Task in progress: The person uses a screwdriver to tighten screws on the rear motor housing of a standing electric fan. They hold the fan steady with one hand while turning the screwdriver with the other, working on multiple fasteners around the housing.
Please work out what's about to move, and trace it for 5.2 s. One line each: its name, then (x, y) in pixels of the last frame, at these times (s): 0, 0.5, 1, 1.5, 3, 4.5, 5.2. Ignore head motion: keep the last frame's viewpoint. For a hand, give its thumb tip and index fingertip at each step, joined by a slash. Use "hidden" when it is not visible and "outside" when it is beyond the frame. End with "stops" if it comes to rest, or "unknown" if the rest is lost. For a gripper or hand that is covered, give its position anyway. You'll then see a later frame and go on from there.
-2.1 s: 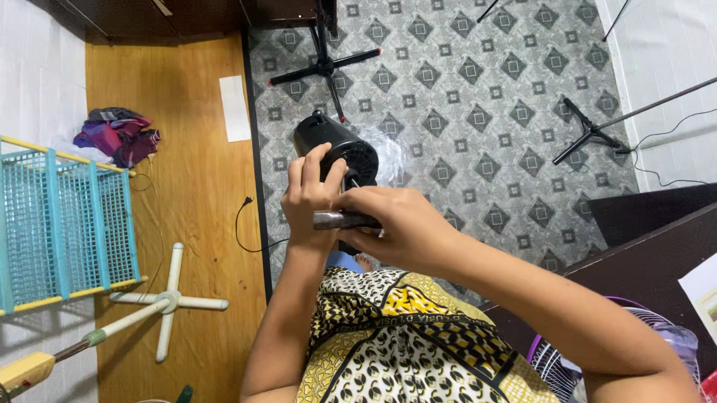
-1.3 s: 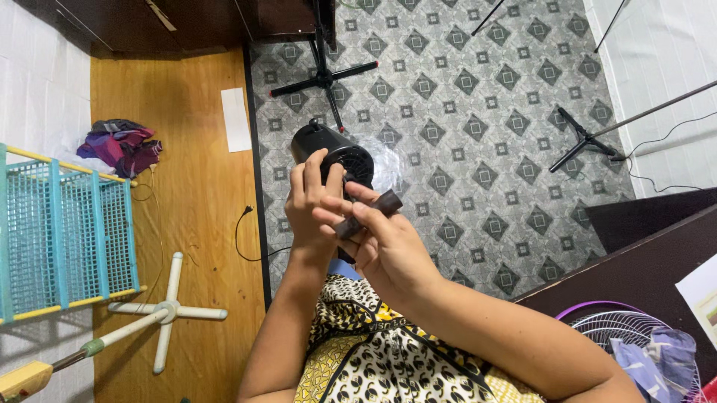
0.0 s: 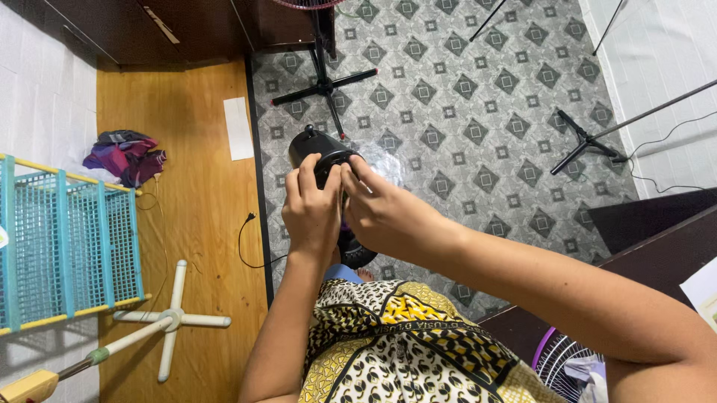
T-handle screwdriver: (346, 201) (358, 215) (364, 201) (357, 200) (403, 201) (363, 177) (387, 189)
left hand: (334, 180)/(335, 166) (340, 177)/(336, 168) (338, 181)/(323, 164) (335, 178)/(326, 161) (347, 172)/(337, 146) (339, 166)/(325, 142) (338, 168)/(324, 145)
right hand: (366, 217)/(352, 187) (365, 237)/(367, 166) (369, 220)/(366, 186) (374, 212)/(359, 200) (401, 210)/(394, 196) (394, 196)/(389, 183) (387, 196)/(382, 191)

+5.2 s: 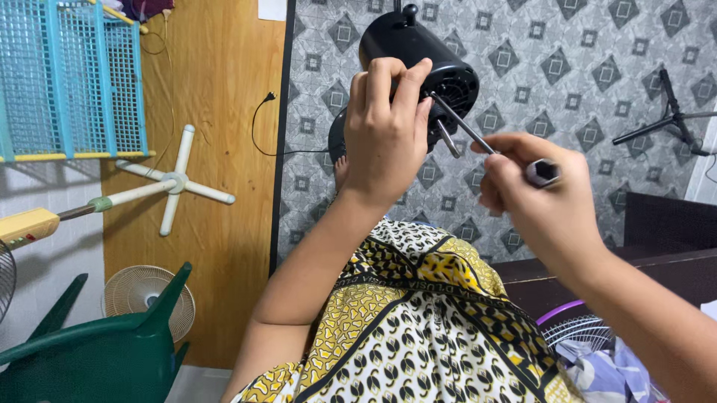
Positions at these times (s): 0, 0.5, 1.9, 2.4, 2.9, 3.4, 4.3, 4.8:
T-handle screwdriver: (493, 153) (494, 149) (487, 177) (484, 168) (496, 161) (474, 175) (482, 172) (469, 165)
left hand: (428, 101)/(425, 63) (429, 100)/(425, 66) (449, 102)/(443, 87) (427, 102)/(422, 85) (426, 104)/(421, 89) (427, 103)/(422, 92) (429, 101)/(429, 89) (432, 103)/(431, 92)
right hand: (490, 164)/(484, 153) (496, 172)/(490, 143) (518, 194)/(567, 113) (479, 182)/(473, 142) (522, 177)/(497, 140) (474, 199)/(472, 170) (489, 209)/(462, 174) (486, 179)/(484, 175)

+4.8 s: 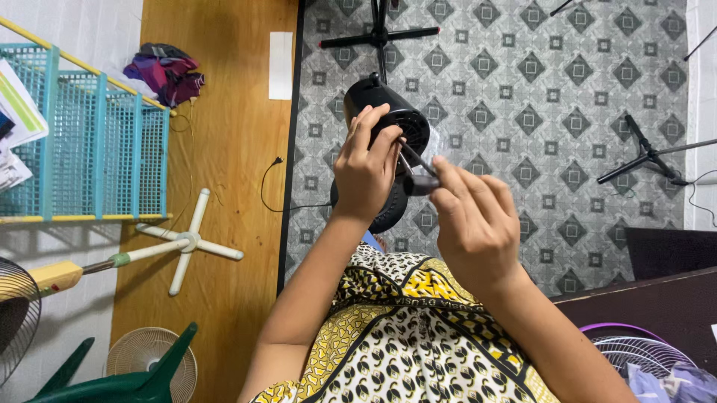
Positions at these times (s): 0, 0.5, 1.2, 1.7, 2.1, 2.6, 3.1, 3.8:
T-handle screwdriver: (423, 177) (417, 175) (413, 158) (423, 168) (404, 173) (421, 176) (418, 169) (424, 170)
right hand: (438, 187)/(435, 183) (431, 206)/(400, 175) (429, 196)/(422, 162) (422, 204)/(417, 170) (416, 204)/(412, 174) (428, 205)/(410, 172) (418, 210)/(414, 178) (435, 191)/(407, 168)

